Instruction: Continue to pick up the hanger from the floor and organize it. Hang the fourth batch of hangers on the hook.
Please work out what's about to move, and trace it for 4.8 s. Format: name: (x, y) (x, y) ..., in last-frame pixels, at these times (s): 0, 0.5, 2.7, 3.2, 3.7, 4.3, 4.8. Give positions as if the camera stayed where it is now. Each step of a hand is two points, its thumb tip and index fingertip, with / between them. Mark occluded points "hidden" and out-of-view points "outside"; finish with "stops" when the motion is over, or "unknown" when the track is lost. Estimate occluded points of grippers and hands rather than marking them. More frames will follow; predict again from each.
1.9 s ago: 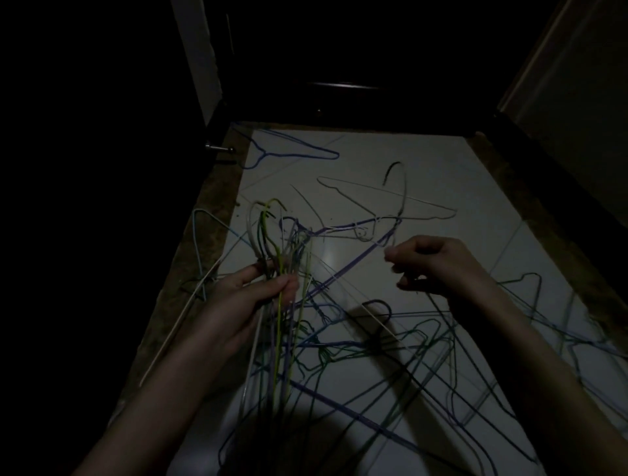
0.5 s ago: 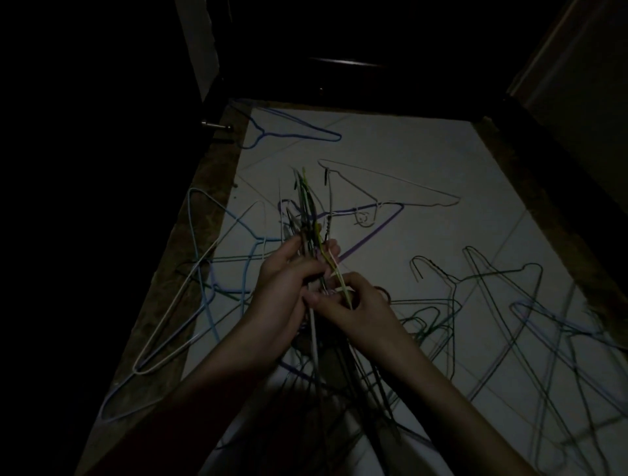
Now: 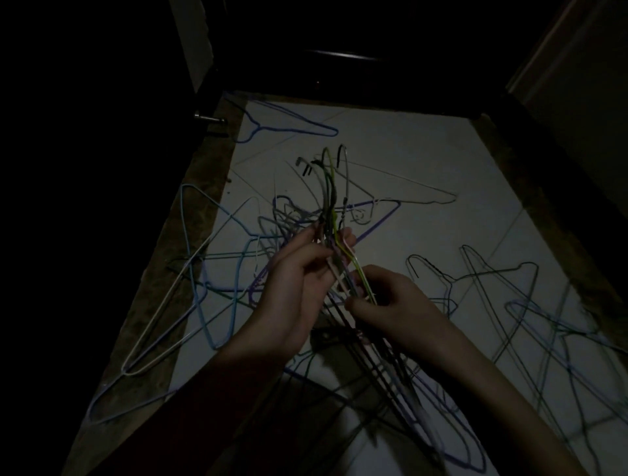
bunch of multicolored wire hangers: (348, 294) (360, 173) hidden hidden hidden hidden hidden
pale pink wire hanger: (358, 280) (377, 160) hidden hidden hidden hidden hidden
left hand: (329, 253)/(341, 220) (357, 156)/(363, 111) unknown
right hand: (341, 300)/(335, 291) (400, 190)/(399, 153) unknown

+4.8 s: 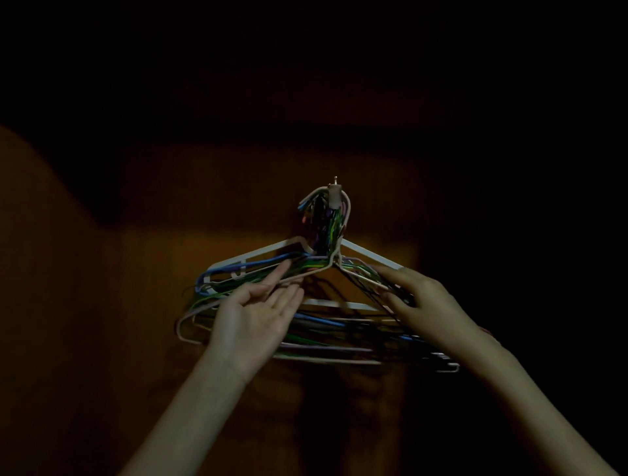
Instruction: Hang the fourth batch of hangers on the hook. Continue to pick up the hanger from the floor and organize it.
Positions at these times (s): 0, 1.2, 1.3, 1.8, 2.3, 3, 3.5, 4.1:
bunch of multicolored wire hangers: (326, 309) (424, 365) (424, 365) hidden hidden hidden hidden hidden
left hand: (284, 284)/(296, 265) outside outside unknown
right hand: (379, 287)/(363, 256) outside unknown

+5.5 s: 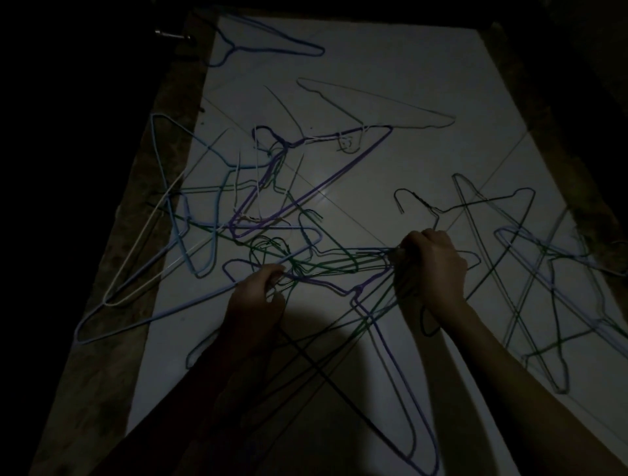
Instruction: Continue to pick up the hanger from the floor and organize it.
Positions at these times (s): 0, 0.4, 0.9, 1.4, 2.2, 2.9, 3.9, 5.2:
dark teal wire hanger: (363, 270) (397, 267) (363, 288) (355, 291) (341, 290) (368, 279) (370, 236) (233, 290)
purple hanger: (339, 332) (363, 338) (335, 353) (328, 355) (323, 355) (341, 360) (349, 354) (384, 339)
left hand: (276, 295)/(283, 264) (320, 299)/(329, 272) (300, 300)/(295, 282) (278, 295)/(284, 292) (282, 296)/(287, 292) (293, 290)/(302, 286) (352, 191)/(363, 179) (271, 204)/(281, 203)
right hand: (409, 258)/(409, 251) (461, 255)/(454, 247) (408, 268)/(412, 268) (350, 252)/(351, 251) (340, 257)/(347, 252) (356, 254)/(355, 254) (381, 181)/(379, 180) (407, 282)/(395, 282)

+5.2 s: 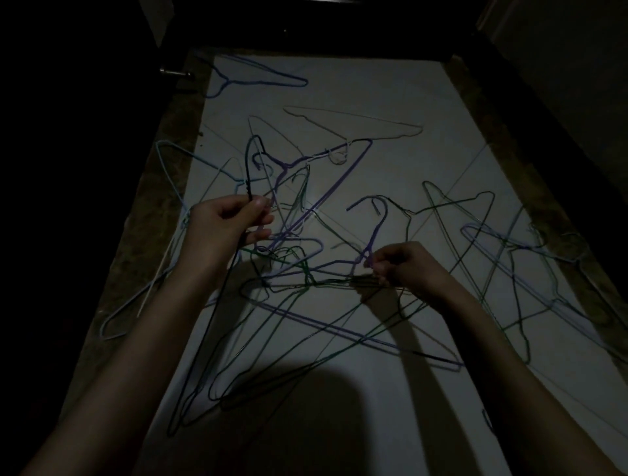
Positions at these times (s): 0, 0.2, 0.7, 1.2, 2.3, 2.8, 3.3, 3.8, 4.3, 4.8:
dark teal wire hanger: (231, 270) (227, 263) (281, 263) (313, 286) (296, 286) (278, 291) (287, 282) (269, 286) (260, 279) (277, 287)
purple hanger: (353, 299) (376, 273) (367, 230) (327, 264) (307, 268) (287, 278) (294, 270) (275, 274) (263, 258) (295, 268)
purple hanger: (307, 186) (307, 186) (307, 186) (307, 186) (307, 186) (307, 186) (307, 186) (307, 186) (307, 186) (352, 230)
green wire hanger: (314, 324) (314, 324) (314, 324) (314, 324) (314, 324) (328, 315) (350, 269) (330, 307) stops
left hand: (260, 199)/(268, 199) (255, 191)/(263, 192) (299, 203)/(302, 192) (308, 220)/(318, 205) (300, 221)/(302, 204) (281, 230)/(281, 216) (282, 216)/(283, 203) (268, 225)/(269, 212) (260, 218)/(261, 206) (289, 225)/(290, 213)
right hand: (379, 266)/(369, 268) (396, 241)/(385, 242) (359, 208)/(355, 204) (316, 230)/(312, 227) (348, 283)/(346, 278) (363, 281)/(357, 279) (391, 251)/(389, 249) (343, 259)/(340, 256) (309, 233)/(308, 239) (354, 315)/(371, 321)

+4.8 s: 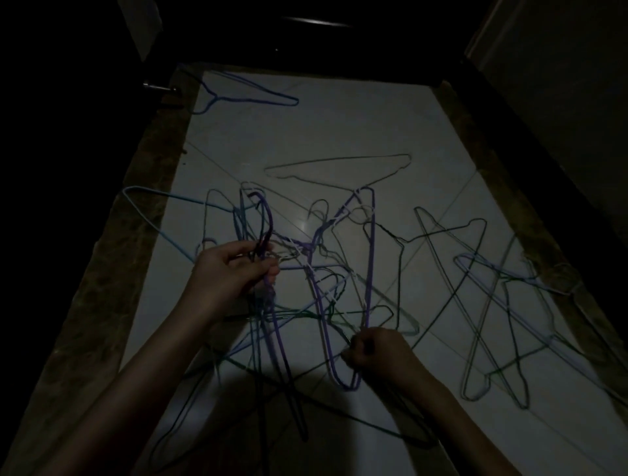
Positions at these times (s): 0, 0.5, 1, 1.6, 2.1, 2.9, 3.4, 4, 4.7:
dark teal wire hanger: (258, 334) (260, 342) (279, 333) (273, 336) (243, 306) (242, 324) (235, 329) (249, 339) (259, 317)
purple hanger: (277, 329) (282, 342) (293, 328) (281, 326) (246, 296) (243, 314) (238, 323) (265, 327) (275, 296)
purple hanger: (343, 280) (348, 297) (339, 300) (334, 296) (367, 296) (357, 289) (343, 295) (338, 314) (310, 310)
white wire hanger: (309, 250) (309, 250) (338, 279) (320, 261) (281, 254) (279, 256) (261, 276) hidden hidden
left hand: (273, 262)/(274, 249) (280, 271)/(280, 256) (304, 283)/(305, 272) (302, 282)/(303, 269) (257, 255)/(252, 251) (250, 262)/(253, 255) (242, 264)/(251, 262) (285, 275)/(291, 261) (317, 265)/(320, 251)
right hand: (344, 354)/(362, 364) (364, 318)/(367, 311) (357, 284)/(363, 266) (353, 282)/(359, 266) (401, 288)/(400, 271) (414, 280)/(395, 262) (406, 286)/(382, 264) (353, 270)/(340, 262) (331, 258)/(331, 246)

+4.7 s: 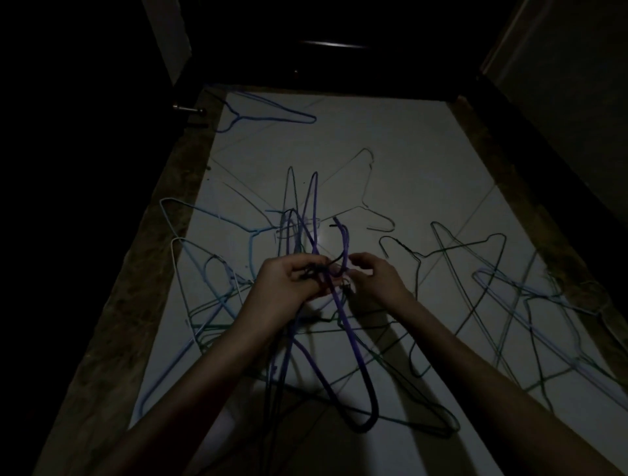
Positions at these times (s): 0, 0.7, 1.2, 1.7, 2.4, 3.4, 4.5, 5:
dark teal wire hanger: (280, 329) (260, 298) (253, 288) (267, 290) (235, 262) (307, 204) (289, 242) (259, 250)
purple hanger: (294, 309) (273, 284) (263, 274) (279, 273) (247, 251) (317, 191) (293, 234) (263, 241)
purple hanger: (329, 324) (265, 294) (255, 288) (264, 273) (344, 193) (426, 145) (303, 232) (285, 242)
left hand: (335, 279)/(338, 266) (296, 248)/(300, 246) (284, 230)/(286, 226) (308, 211)/(312, 206) (273, 155)/(288, 144) (322, 89)/(336, 71) (304, 167)/(307, 152) (285, 176)/(289, 166)
right hand: (348, 272)/(348, 260) (371, 294)/(363, 292) (369, 294)/(371, 296) (309, 287)/(283, 254) (405, 240)/(406, 226) (447, 75)/(435, 90) (335, 224)/(325, 216) (339, 275)/(348, 256)

